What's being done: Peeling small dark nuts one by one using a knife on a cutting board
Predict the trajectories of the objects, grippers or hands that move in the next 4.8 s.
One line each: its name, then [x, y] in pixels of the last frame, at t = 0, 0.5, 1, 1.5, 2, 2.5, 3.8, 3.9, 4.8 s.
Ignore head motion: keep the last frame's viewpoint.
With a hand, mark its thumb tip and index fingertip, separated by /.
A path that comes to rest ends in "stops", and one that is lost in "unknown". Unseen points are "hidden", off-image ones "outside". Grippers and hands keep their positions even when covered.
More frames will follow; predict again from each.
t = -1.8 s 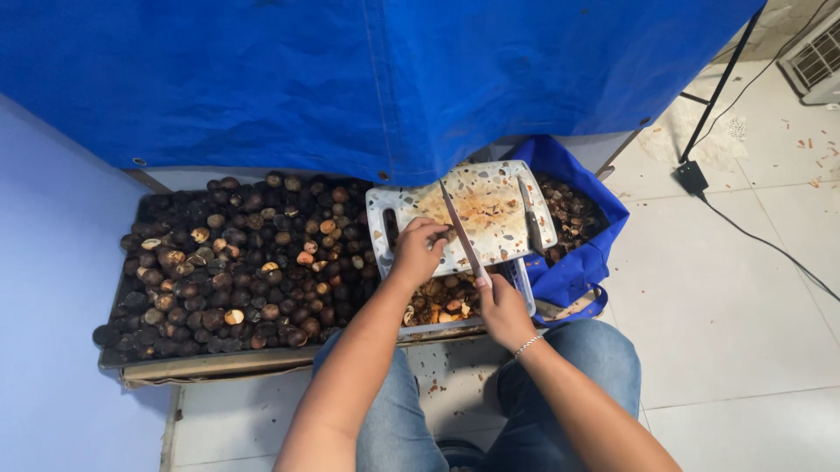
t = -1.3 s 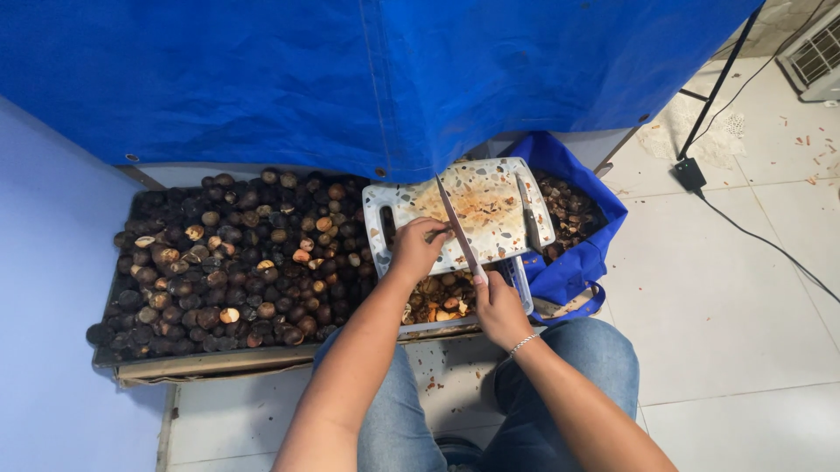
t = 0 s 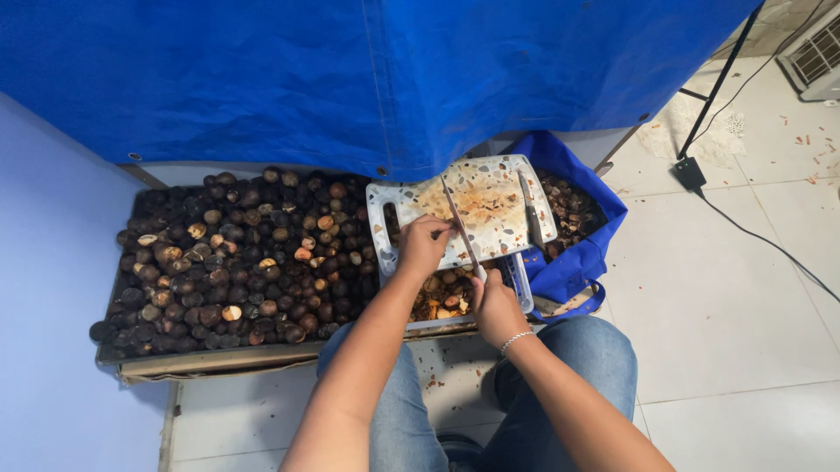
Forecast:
large pink knife: [466, 240] [462, 243] [463, 242] [463, 238] [469, 233] [456, 209] stops
small dark nut: [448, 228] [445, 229] [444, 228] [448, 221] [441, 225] [430, 223] [425, 225] [422, 225] [429, 226]
nut half with pale cut face: hidden hidden hidden [572, 227] [572, 227] hidden [500, 216] [507, 217] [505, 222]
left hand: [447, 233]/[451, 226] [446, 233]/[449, 228] [448, 231]/[449, 225] [445, 231]/[444, 214] [448, 232]/[443, 214] [433, 229]/[437, 216] [422, 226]/[431, 215] [419, 226]/[428, 216] [436, 234]/[436, 213]
right hand: [476, 279]/[485, 290] [475, 280]/[485, 289] [476, 278]/[485, 289] [484, 278]/[485, 291] [492, 272]/[499, 257] [560, 215]/[561, 207] [509, 211]/[517, 210] [513, 212]/[521, 203] [527, 221]/[541, 209]

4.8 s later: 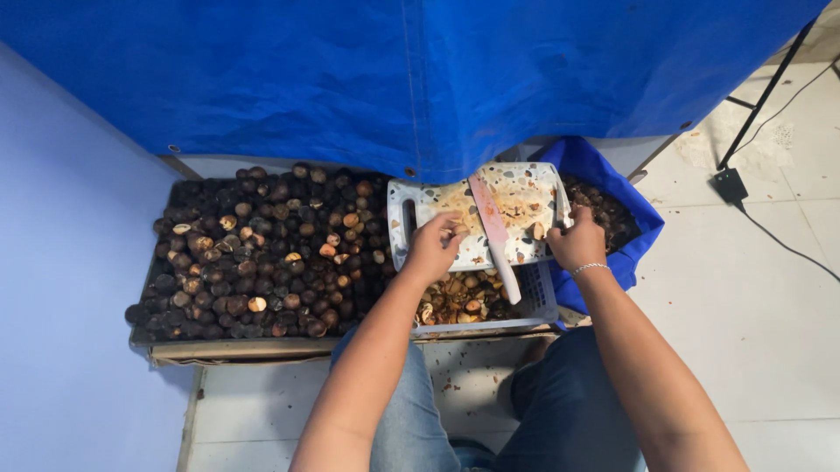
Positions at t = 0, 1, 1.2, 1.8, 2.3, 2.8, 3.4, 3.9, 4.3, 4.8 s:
small dark paring knife: [566, 210] [491, 242] [496, 248] [488, 240] [492, 263] [485, 269] [489, 262] stops
small dark nut: [453, 232] [466, 243] [470, 243] [479, 244] [477, 245] [476, 243] [476, 239] stops
left hand: [459, 240]/[460, 219] [479, 241]/[480, 231] [481, 240]/[481, 229] [481, 239]/[481, 228] [485, 241]/[485, 230] [482, 242]/[481, 231] [479, 238]/[480, 225] [476, 240]/[475, 227] stops
right hand: [553, 230]/[569, 218] [494, 255]/[484, 232] [496, 249]/[482, 233] [504, 245]/[487, 234] [500, 248]/[485, 230] [499, 248]/[483, 231] [502, 247]/[487, 229] [494, 252]/[481, 230] stops

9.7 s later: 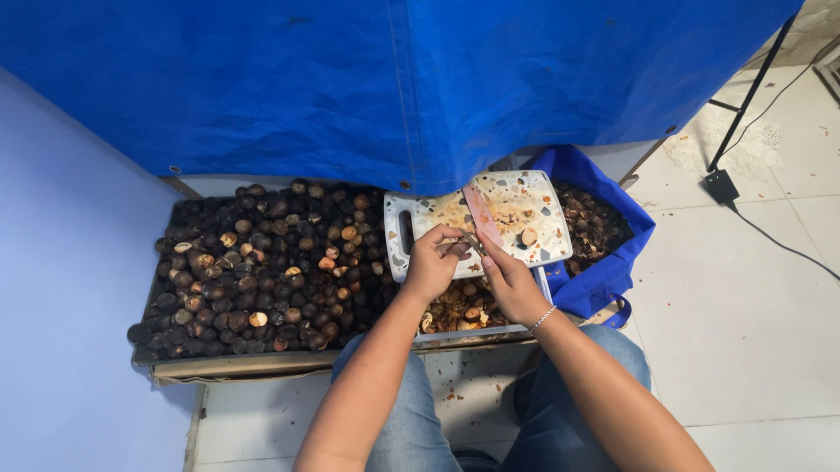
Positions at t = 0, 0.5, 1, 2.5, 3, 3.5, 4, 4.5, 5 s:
left hand: [465, 245]/[465, 234] [467, 241]/[463, 232] [468, 245]/[465, 239] [478, 256]/[470, 236] [475, 248]/[471, 222] [478, 252]/[469, 222] [480, 254]/[474, 230] [466, 250]/[471, 223] [467, 248]/[475, 226]

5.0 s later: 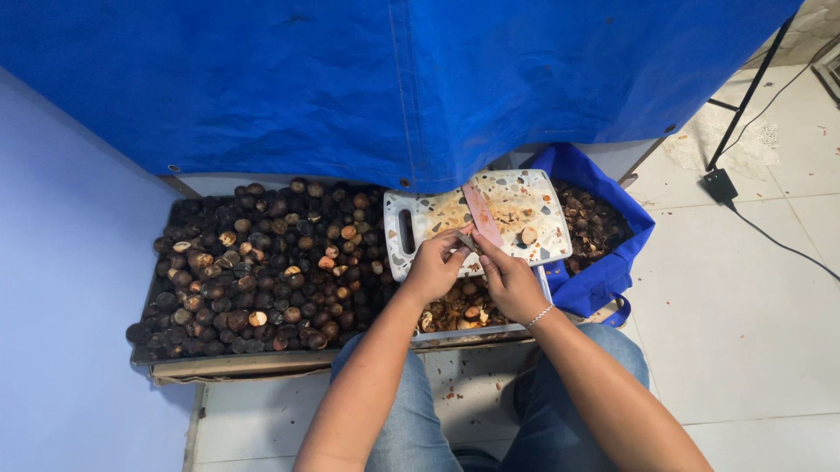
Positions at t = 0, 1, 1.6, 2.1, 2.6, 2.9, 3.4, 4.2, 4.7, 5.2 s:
left hand: [466, 248]/[474, 226] [466, 249]/[474, 231] [469, 249]/[474, 237] [468, 251]/[473, 235] [467, 250]/[473, 230] [465, 250]/[472, 231] [468, 245]/[471, 225] [470, 255]/[476, 233] [471, 253]/[476, 234] [473, 255]/[479, 241]

